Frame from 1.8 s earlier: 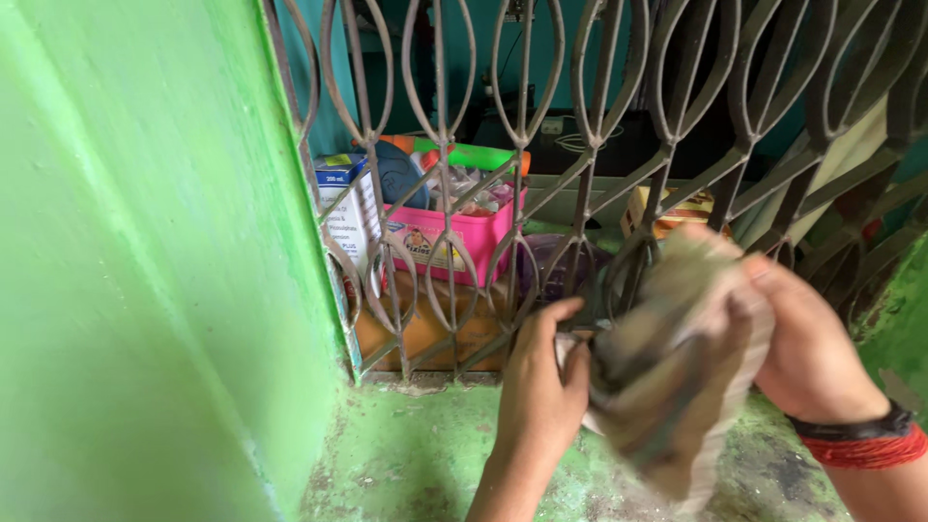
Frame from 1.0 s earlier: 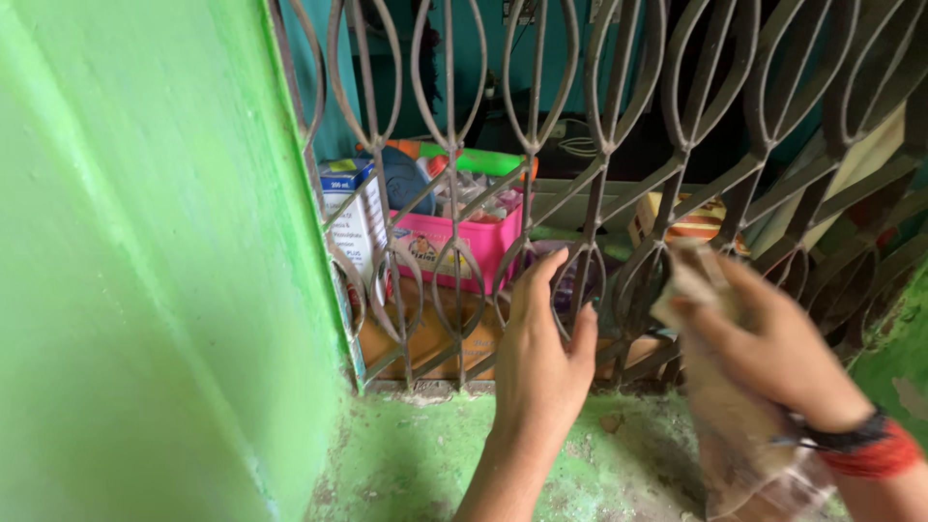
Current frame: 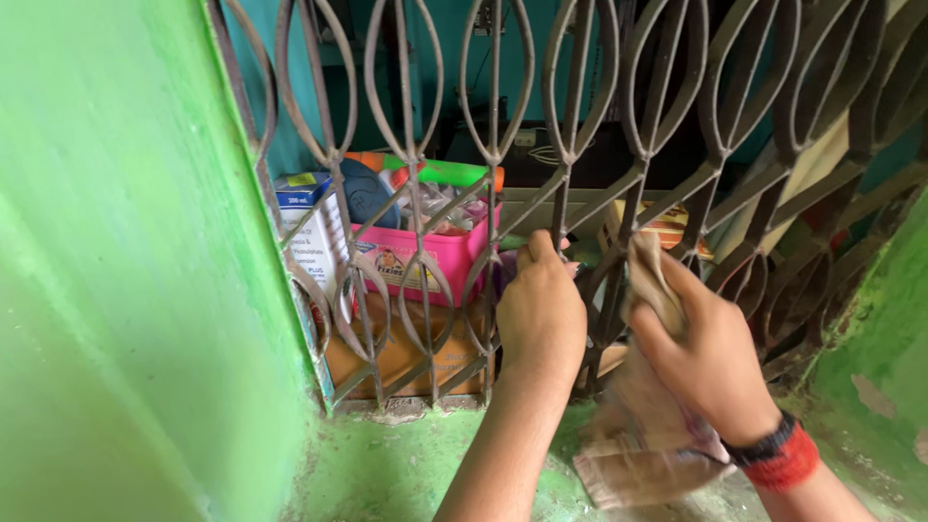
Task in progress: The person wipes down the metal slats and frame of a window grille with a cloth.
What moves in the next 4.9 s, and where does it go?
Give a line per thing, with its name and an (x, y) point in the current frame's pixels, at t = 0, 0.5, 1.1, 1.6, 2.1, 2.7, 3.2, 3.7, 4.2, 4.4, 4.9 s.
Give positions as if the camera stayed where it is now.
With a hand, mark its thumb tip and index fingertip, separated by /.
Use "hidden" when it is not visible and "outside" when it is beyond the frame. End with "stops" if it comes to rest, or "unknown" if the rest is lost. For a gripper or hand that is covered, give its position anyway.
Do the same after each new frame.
beige checked cleaning cloth: (650, 399) (656, 398) (647, 391) (657, 391) (664, 402) (647, 389) (631, 386) (642, 396) (635, 404) (627, 429) (622, 428)
right hand: (644, 314)/(659, 257) (644, 299)/(652, 247) (632, 290)/(645, 243) (638, 281)/(655, 234) (639, 296)/(644, 256) (633, 286)/(645, 246) (627, 296)/(640, 260) (622, 298)/(641, 241) (627, 296)/(651, 232) (624, 337)/(653, 282) (625, 330)/(651, 280)

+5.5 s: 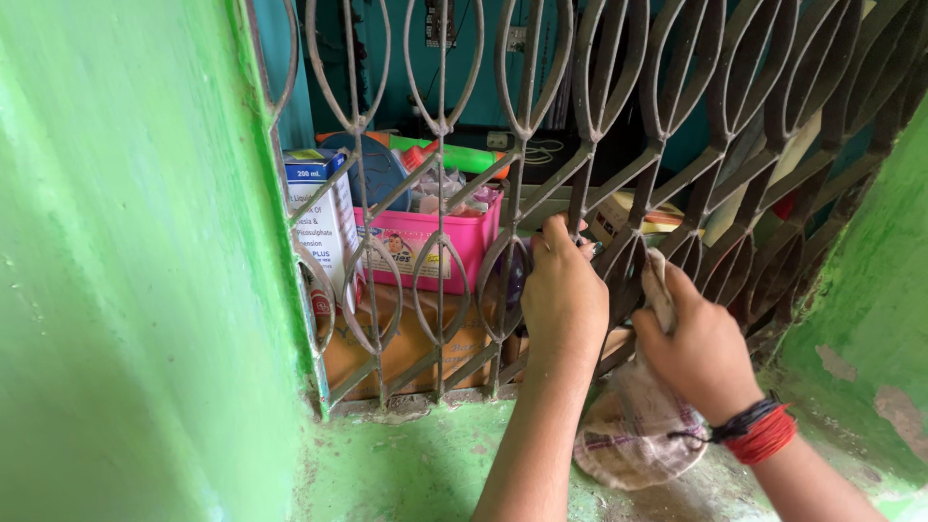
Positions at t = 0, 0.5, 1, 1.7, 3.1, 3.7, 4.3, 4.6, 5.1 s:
beige checked cleaning cloth: (641, 413) (653, 409) (653, 418) (707, 422) (706, 427) (679, 453) (683, 453) (696, 459) (701, 409)
right hand: (638, 313)/(660, 263) (647, 309)/(661, 270) (647, 325)/(670, 268) (662, 327)/(638, 284) (654, 321)/(638, 273) (635, 372)/(628, 315) (630, 374)/(625, 308) (644, 353)/(639, 301) (646, 301)/(634, 262)

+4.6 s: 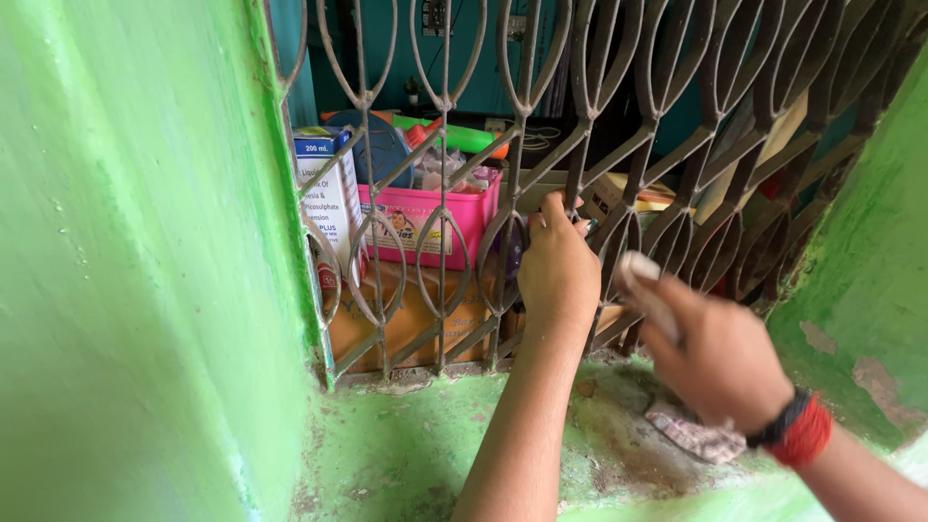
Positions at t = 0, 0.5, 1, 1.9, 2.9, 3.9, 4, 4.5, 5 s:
beige checked cleaning cloth: (689, 421) (694, 376) (694, 383) (697, 395) (741, 330) (628, 300) (708, 392) (628, 287) (624, 288)
right hand: (640, 324)/(636, 275) (642, 275)/(631, 238) (646, 277)/(630, 234) (640, 306)/(627, 249) (705, 272)/(670, 219) (643, 325)/(615, 280) (650, 325)/(624, 282) (649, 326)/(628, 283) (634, 335)/(622, 274)

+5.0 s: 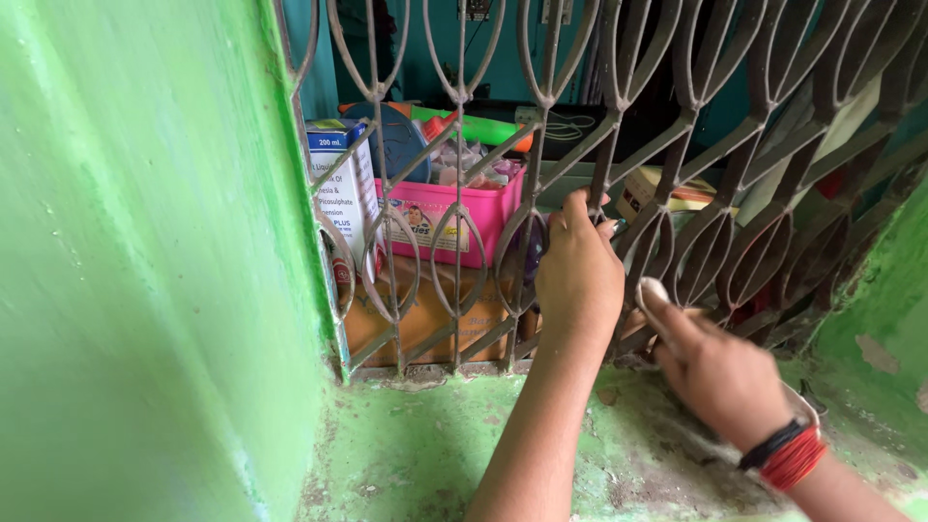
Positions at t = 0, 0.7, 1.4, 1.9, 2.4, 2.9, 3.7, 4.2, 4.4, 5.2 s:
beige checked cleaning cloth: (651, 294) (635, 400) (659, 410) (687, 437) (799, 399) (768, 404) (782, 363) (713, 281) (815, 348) (710, 299)
right hand: (659, 344)/(649, 280) (627, 335)/(638, 285) (637, 312)/(637, 285) (668, 366)/(655, 328) (686, 354)/(660, 309) (705, 338)/(674, 278) (749, 286)/(709, 253) (731, 316)/(694, 269) (757, 273)/(718, 233) (732, 329)/(714, 290)

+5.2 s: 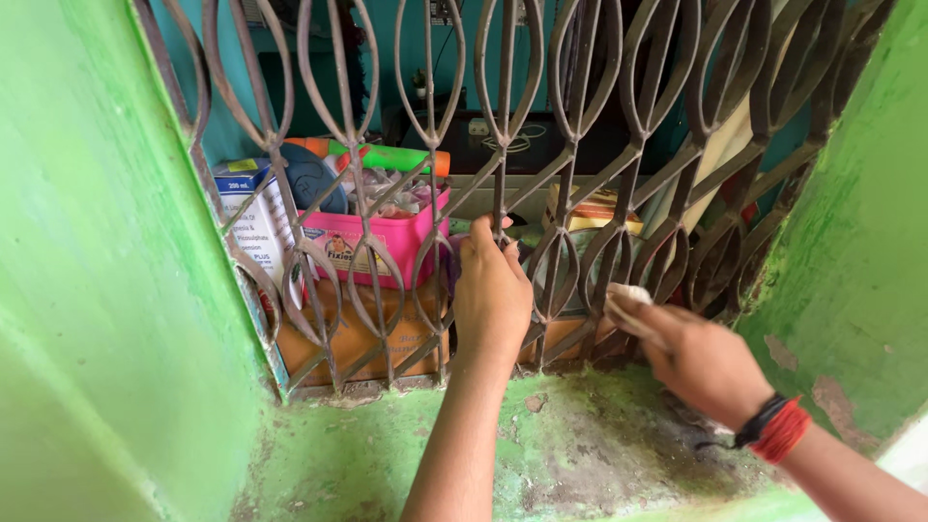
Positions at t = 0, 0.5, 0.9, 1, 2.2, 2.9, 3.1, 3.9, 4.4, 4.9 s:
beige checked cleaning cloth: (629, 307) (673, 372) (659, 410) (666, 392) (683, 320) (761, 390) (757, 403) (734, 365) (730, 371) (725, 372)
left hand: (513, 245)/(496, 220) (589, 263)/(547, 219) (598, 254)/(549, 209) (602, 248)/(546, 211) (593, 256)/(558, 218) (591, 255)/(562, 221) stops
right hand: (649, 336)/(633, 299) (662, 337)/(668, 290) (652, 350)/(655, 319) (657, 311)/(652, 285) (697, 335)/(689, 301) (720, 300)/(704, 257) (727, 301)/(698, 258) (726, 306)/(675, 254) (731, 296)/(678, 254) (724, 287)/(678, 248)

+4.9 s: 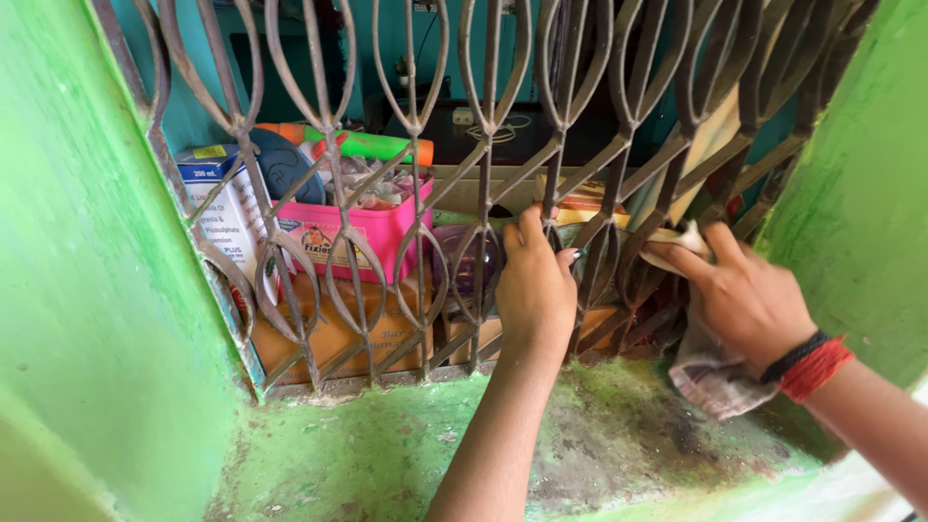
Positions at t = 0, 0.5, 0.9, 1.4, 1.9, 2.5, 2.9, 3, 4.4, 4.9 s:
beige checked cleaning cloth: (708, 360) (702, 367) (658, 309) (633, 258) (438, 264) (459, 296) (486, 294) (472, 277) (472, 275) (474, 252)
left hand: (569, 250)/(537, 213) (567, 248)/(533, 215) (566, 249)/(533, 213) (674, 329)/(605, 253) (439, 275)/(420, 228) (459, 307)/(438, 264) (463, 250)/(455, 208) (459, 288)/(441, 242) (455, 276)/(451, 230) (472, 262)/(459, 227)
right hand: (705, 276)/(660, 237) (703, 284)/(656, 252) (667, 345)/(640, 292) (658, 283)/(655, 223) (583, 254)/(628, 188) (505, 268)/(556, 207) (509, 270)/(561, 205) stops

